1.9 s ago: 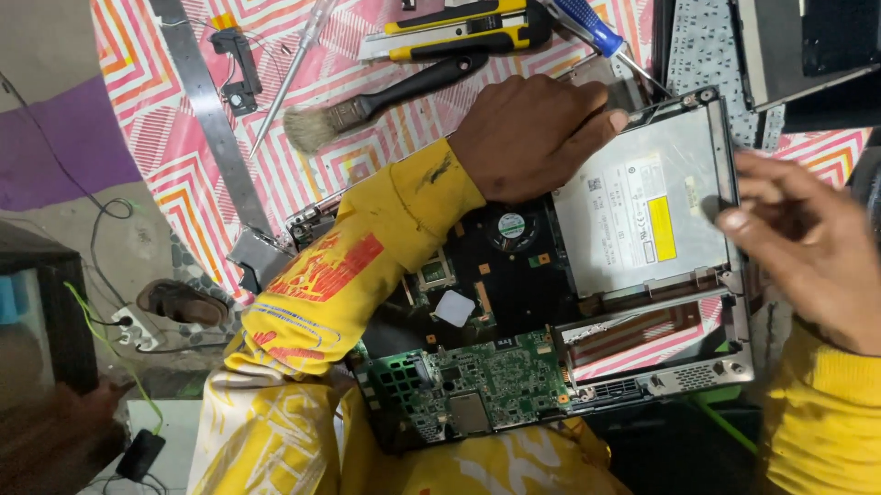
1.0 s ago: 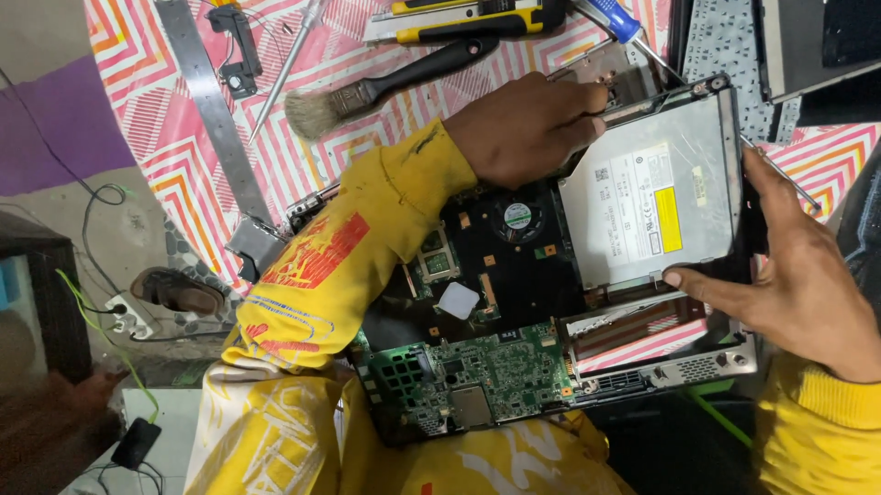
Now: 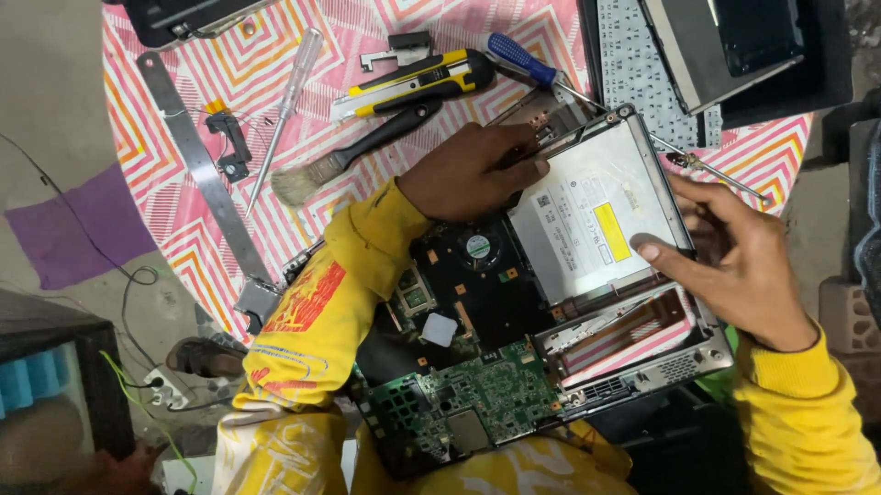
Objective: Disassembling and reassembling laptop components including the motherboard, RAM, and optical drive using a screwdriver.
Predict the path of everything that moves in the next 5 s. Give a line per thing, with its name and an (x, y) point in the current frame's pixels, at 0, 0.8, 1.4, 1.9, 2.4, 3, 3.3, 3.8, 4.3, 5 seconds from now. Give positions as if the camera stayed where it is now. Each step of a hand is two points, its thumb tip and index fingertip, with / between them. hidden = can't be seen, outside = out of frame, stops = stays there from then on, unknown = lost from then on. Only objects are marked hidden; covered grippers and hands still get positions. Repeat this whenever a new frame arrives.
black laptop base with motherboard and optical drive: (504, 296) (497, 299) (484, 293) (481, 297) (489, 301) (517, 288) (512, 283) (512, 277) (511, 274) (515, 271)
long blue-handled screwdriver: (606, 110) (606, 110) (606, 110) (606, 110) (606, 110) (620, 123) (615, 133) (603, 133) (592, 144) (594, 140)
left hand: (536, 170)/(526, 172) (522, 154)/(492, 185) (512, 146)/(479, 196) (521, 152)/(487, 195) (517, 214)/(513, 175) (536, 207)/(526, 163) (522, 207)/(511, 168) (528, 201)/(521, 160) (530, 195)/(525, 159) (534, 190)/(517, 162)
right hand: (647, 254)/(664, 179) (641, 260)/(655, 178) (582, 283)/(588, 206) (569, 302)/(522, 204) (730, 279)/(740, 275) (752, 184)/(766, 182) (767, 172)/(774, 169) (749, 173)/(757, 162) (732, 175)/(738, 172) (740, 174)/(743, 175)

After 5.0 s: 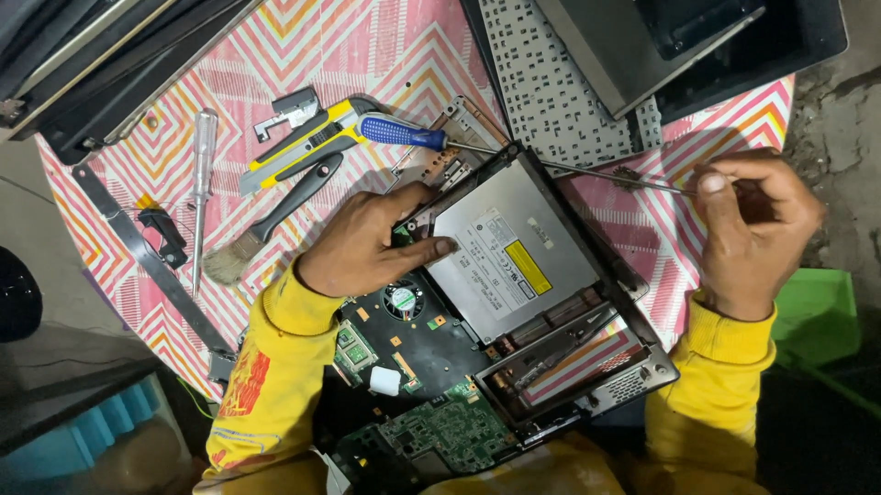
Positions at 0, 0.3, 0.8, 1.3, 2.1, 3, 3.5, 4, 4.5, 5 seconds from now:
black laptop base with motherboard and optical drive: (436, 340) (437, 337) (434, 341) (432, 348) (431, 346) (423, 355) (432, 348) (430, 351) (420, 367) (444, 363)
long blue-handled screwdriver: (530, 159) (533, 160) (528, 161) (527, 169) (534, 140) outside outside (289, 107) stops
left hand: (448, 250)/(430, 219) (446, 248)/(430, 217) (443, 250)/(425, 224) (442, 256)/(433, 222) (440, 254)/(429, 223) (422, 271)/(415, 235) (428, 265)/(416, 228) (422, 250)/(422, 238) (418, 292)/(407, 248) (424, 301)/(433, 246)
right hand: (708, 172)/(713, 172) (711, 169)/(719, 165) (684, 172)/(693, 165) (630, 198)/(642, 195) (646, 185)/(652, 180) outside (509, 13)/(523, 28) (467, 97)/(469, 87) (618, 302)/(619, 267) (604, 321)/(583, 279)

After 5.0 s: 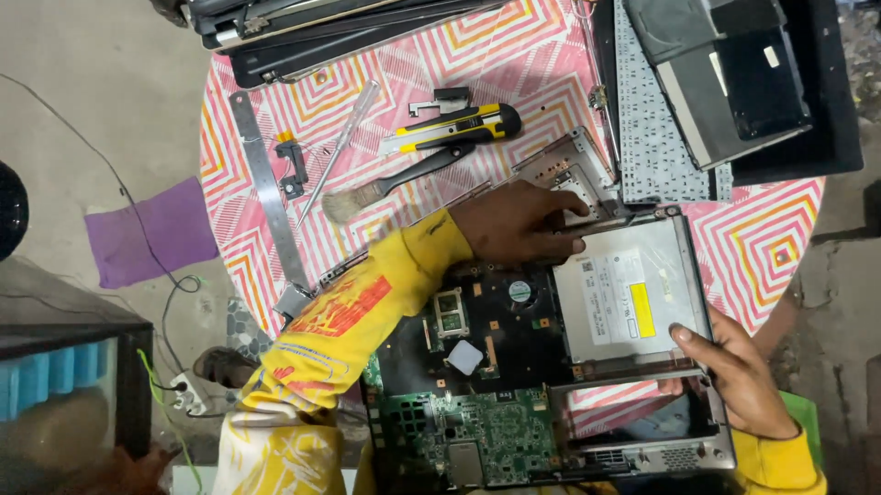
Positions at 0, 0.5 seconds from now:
black laptop base with motherboard and optical drive: (530, 337) (559, 329)
left hand: (575, 248)/(576, 218) (372, 235)/(368, 180)
right hand: (683, 337)/(662, 302) (724, 363)/(715, 327)

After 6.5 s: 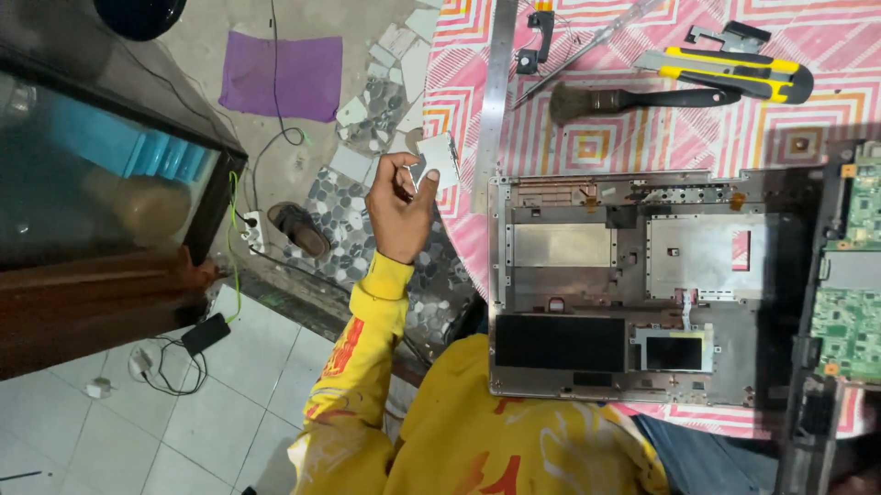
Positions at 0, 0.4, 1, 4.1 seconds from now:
black laptop base with motherboard and optical drive: hidden (824, 279) (804, 310) (820, 304)
small silver metal plate with black tab: (435, 161) (484, 123) (503, 124) (519, 121)
left hand: (434, 173)/(418, 164) (475, 134)/(464, 122) (487, 134)/(473, 124) (466, 119)/(475, 120)

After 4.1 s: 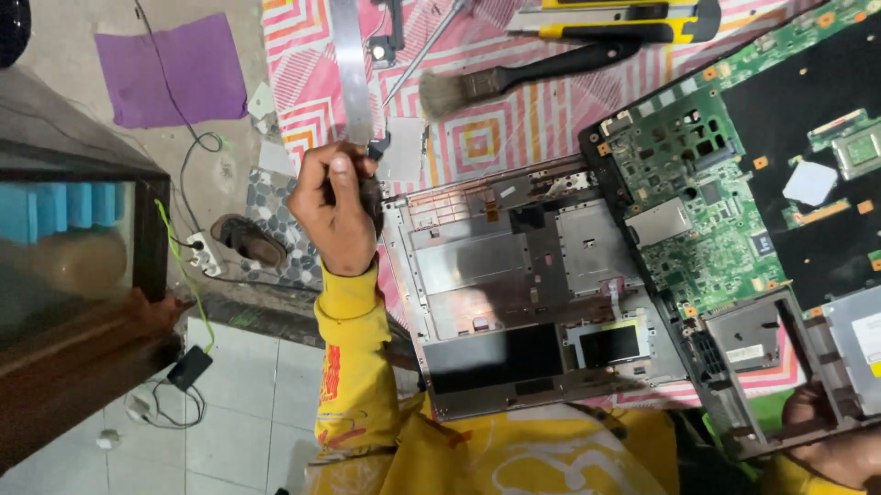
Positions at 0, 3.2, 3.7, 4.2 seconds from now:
black laptop base with motherboard and optical drive: (785, 227) hidden hidden (777, 253)
small silver metal plate with black tab: (399, 148) (428, 146) stops
left hand: (341, 158)/(355, 154) (389, 162)/(385, 164) (388, 160)/(391, 161) (400, 152)/(396, 151)

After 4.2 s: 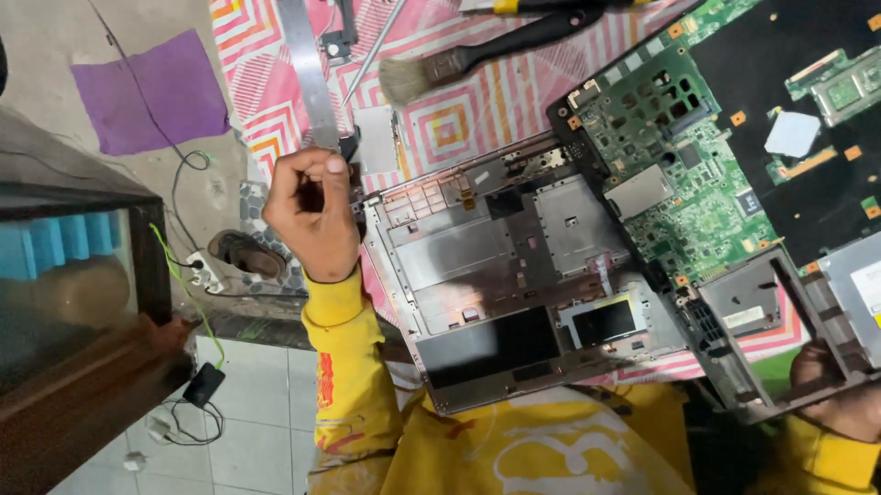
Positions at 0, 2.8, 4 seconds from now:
black laptop base with motherboard and optical drive: (764, 199) (572, 221) (566, 224)
left hand: (337, 160)/(332, 161) (392, 292)/(371, 276) (368, 288)/(361, 264)
right hand: outside/(865, 323) (779, 197)/(746, 186) (783, 238)/(808, 230)

